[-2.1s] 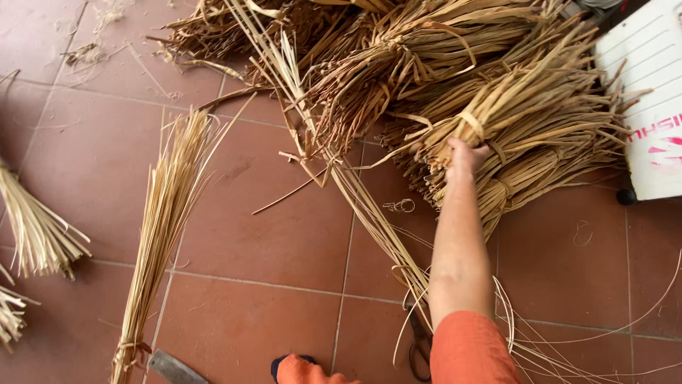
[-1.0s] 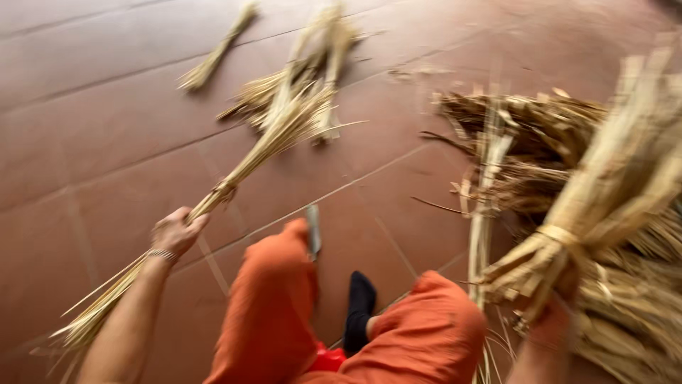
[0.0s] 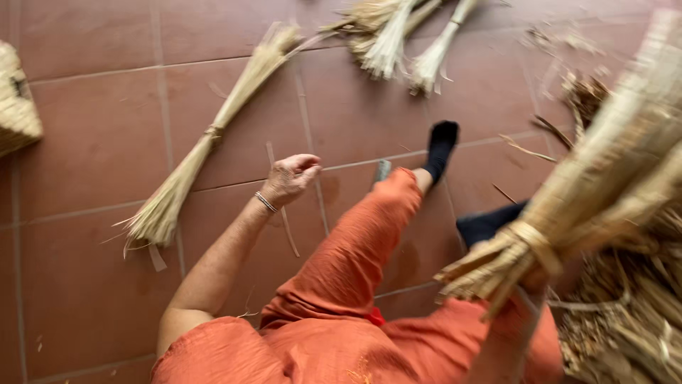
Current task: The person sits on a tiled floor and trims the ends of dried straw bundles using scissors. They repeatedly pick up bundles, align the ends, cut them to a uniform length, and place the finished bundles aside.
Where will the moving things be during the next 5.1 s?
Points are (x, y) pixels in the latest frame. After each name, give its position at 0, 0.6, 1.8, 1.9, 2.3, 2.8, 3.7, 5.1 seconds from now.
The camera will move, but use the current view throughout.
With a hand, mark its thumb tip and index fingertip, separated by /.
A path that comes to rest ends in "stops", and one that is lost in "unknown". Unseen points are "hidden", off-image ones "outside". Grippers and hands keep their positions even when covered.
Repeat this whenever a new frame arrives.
tied bundle of thick tan stalks: (581, 187) (501, 203) (500, 240) (493, 241) (534, 245) (535, 265) (380, 126) (429, 168)
left hand: (322, 165)/(322, 158) (480, 240)/(486, 203) (469, 221)/(482, 214) (467, 223)/(481, 215) (490, 232)/(501, 237) (426, 236)/(433, 214) (391, 163)/(387, 148) (412, 208)/(415, 192)
right hand: (514, 290)/(557, 268) (421, 283)/(457, 257) (462, 263)/(478, 248) (453, 264)/(475, 245) (472, 256)/(485, 243) (541, 268)/(535, 240) (405, 219)/(405, 218) (474, 353)/(476, 354)

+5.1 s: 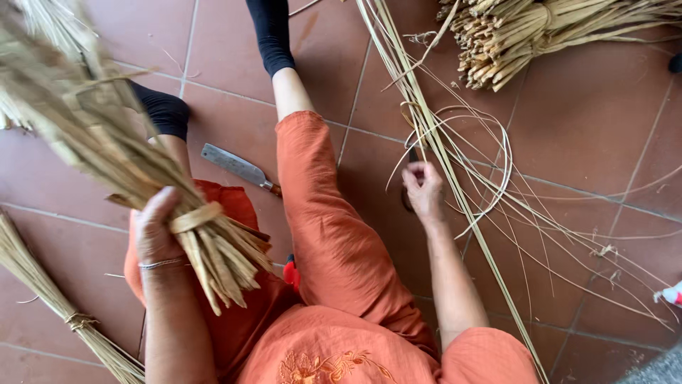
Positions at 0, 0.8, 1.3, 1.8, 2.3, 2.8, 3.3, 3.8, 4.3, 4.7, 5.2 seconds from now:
tied bundle of thick tan stalks: (117, 149) (188, 125) (101, 159) (129, 185) (158, 198) (206, 224) (209, 245) (212, 230) (221, 236) stops
black metal scissors: (411, 171) (411, 186) (391, 196) (259, 222) (298, 170) (285, 140) (305, 180) (352, 178) (322, 208) (324, 196) (339, 184)
left hand: (169, 194)/(163, 170) (219, 222)/(223, 189) (162, 271)/(148, 213) (175, 298)/(173, 260) (181, 294)/(181, 268) (199, 296)/(196, 271) (207, 304)/(177, 252) (239, 221)/(208, 196) (230, 230)/(210, 210) (228, 229)/(209, 210) (227, 233)/(208, 218)
right hand: (401, 167)/(406, 163) (387, 185)/(413, 168) (410, 206)/(359, 177) (275, 204)/(232, 213) (306, 156)/(275, 148) (288, 134)/(267, 122) (287, 187)/(286, 171) (336, 182)/(334, 160) (301, 209)/(310, 184) (308, 199)/(315, 190) (313, 185)/(334, 158)

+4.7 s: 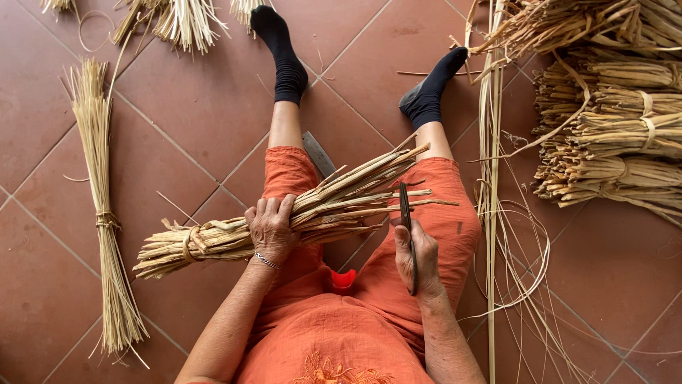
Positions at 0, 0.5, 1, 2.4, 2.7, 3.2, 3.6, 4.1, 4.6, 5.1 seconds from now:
tied bundle of thick tan stalks: (293, 224) (290, 226) (291, 225) (292, 225) (291, 226) (290, 223) (289, 223) (286, 209) (289, 212) (282, 207)
black metal scissors: (408, 233) (423, 229) (429, 225) (436, 221) (450, 217) (426, 235) (422, 230) (436, 232) (415, 213) (416, 220)
left hand: (295, 219)/(295, 196) (294, 222)/(291, 202) (295, 220)/(292, 202) (303, 223)/(295, 207) (300, 222)/(293, 206) (299, 221)/(292, 203) (301, 225)/(293, 204) (299, 205)/(291, 190) (303, 212)/(295, 195) (296, 205)/(297, 194)
right hand: (399, 229)/(397, 223) (406, 219)/(424, 207) (421, 221)/(418, 209) (423, 213)/(432, 192) (445, 210)/(431, 201) (418, 231)/(410, 214) (412, 225)/(414, 218) (445, 228)/(417, 214) (404, 202)/(409, 190) (417, 214)/(396, 208)

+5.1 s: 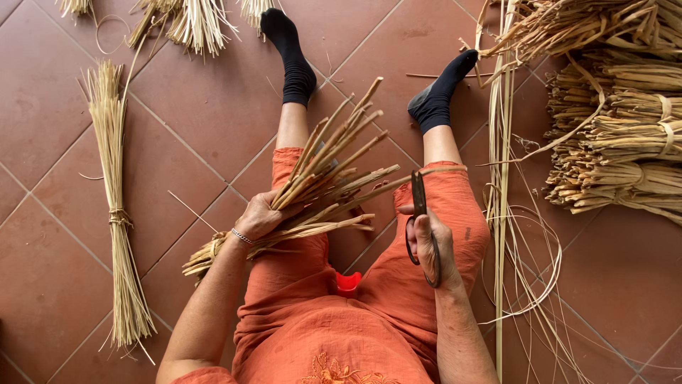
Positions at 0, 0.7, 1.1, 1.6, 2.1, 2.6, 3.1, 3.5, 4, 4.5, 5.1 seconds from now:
tied bundle of thick tan stalks: (288, 208) (290, 218) (281, 207) (289, 217) (290, 220) (298, 236) (271, 190) (273, 208) (285, 211) stops
black metal scissors: (422, 224) (389, 221) (388, 227) (381, 235) (386, 231) (400, 252) (428, 218) (389, 229) (385, 228) (385, 240) (414, 220)
left hand: (302, 206)/(303, 196) (307, 219)/(306, 208) (295, 203)/(298, 189) (302, 209)/(294, 203) (303, 207)/(293, 198) (303, 278)/(302, 205) (288, 184)/(281, 173) (295, 208)/(301, 196) (304, 213)/(309, 200) (309, 211)/(314, 201) (303, 219)/(304, 226)
right hand: (423, 218)/(402, 212) (375, 213)/(377, 208) (377, 221)/(375, 218) (365, 230)/(374, 219) (377, 224)/(373, 221) (386, 208)/(375, 207) (434, 201)/(410, 204) (378, 223)/(374, 211) (372, 221)/(377, 215) (369, 241)/(375, 211) (417, 205)/(399, 203)

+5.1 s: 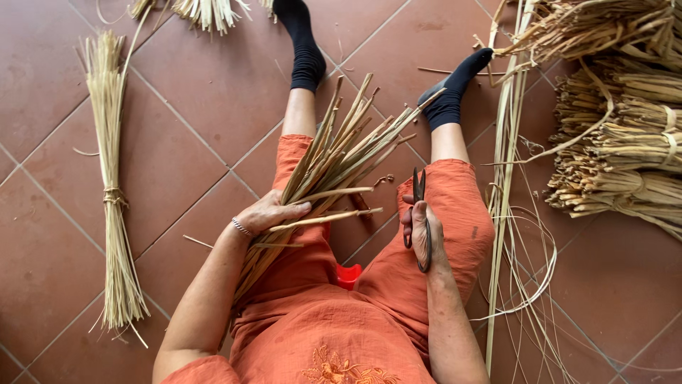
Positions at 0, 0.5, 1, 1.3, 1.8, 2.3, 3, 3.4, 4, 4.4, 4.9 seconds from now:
tied bundle of thick tan stalks: (293, 203) (298, 217) (298, 218) (295, 217) (295, 218) (304, 225) (298, 235) (299, 234) (288, 207) (304, 207) (306, 201)
black metal scissors: (419, 217) (431, 213) (418, 224) (422, 221) (431, 217) (481, 210) (441, 219) (439, 220) (400, 210) (355, 211) (366, 207)
left hand: (307, 209)/(307, 217) (303, 229)/(311, 229) (303, 232)/(311, 229) (302, 233)/(309, 229) (303, 233)/(309, 232) (311, 242)/(316, 242) (321, 249)/(322, 246) (325, 249)/(327, 245) (305, 165)/(318, 178) (335, 174)/(332, 170) (306, 208)/(306, 196)
right hand: (424, 202)/(403, 199) (432, 197)/(415, 201) (409, 209)/(398, 203) (416, 205)/(400, 202) (429, 207)/(412, 205) (470, 198)/(476, 177) (425, 209)/(433, 195) (424, 207)/(427, 203) (404, 190)/(384, 193) (346, 190)/(345, 185) (362, 186)/(362, 185)

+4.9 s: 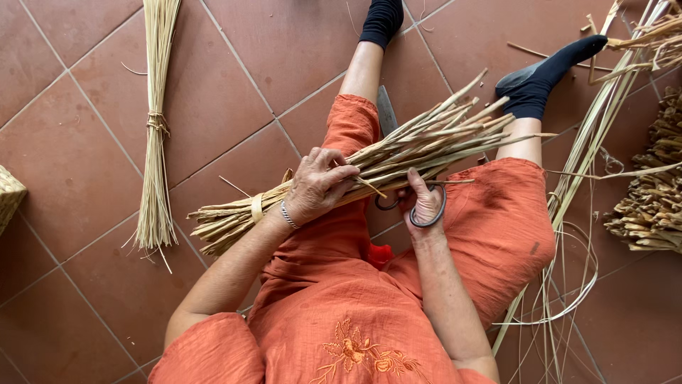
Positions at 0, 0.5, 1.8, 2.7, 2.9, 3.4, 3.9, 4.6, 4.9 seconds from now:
tied bundle of thick tan stalks: (352, 176) (344, 178) (340, 174) (336, 119) (351, 123) (385, 109) (332, 127) (327, 146) (329, 148)
black metal scissors: (416, 197) (441, 225) (414, 205) (397, 190) (394, 196) (418, 200) stops
left hand: (352, 184)/(355, 172) (353, 164)/(350, 160) (296, 235)/(300, 168) (305, 194)/(322, 172) (320, 192)/(342, 171) (384, 167)/(393, 135) (363, 191)/(363, 157) (347, 188)/(350, 175) (342, 213)/(331, 189)
right hand: (414, 172)/(413, 169) (437, 217)/(423, 197) (427, 195)/(397, 188) (384, 199)/(401, 182) (389, 191)/(401, 183) (372, 217)/(400, 169) (361, 216)/(377, 189) (355, 174)/(360, 174) (363, 173)/(371, 170)

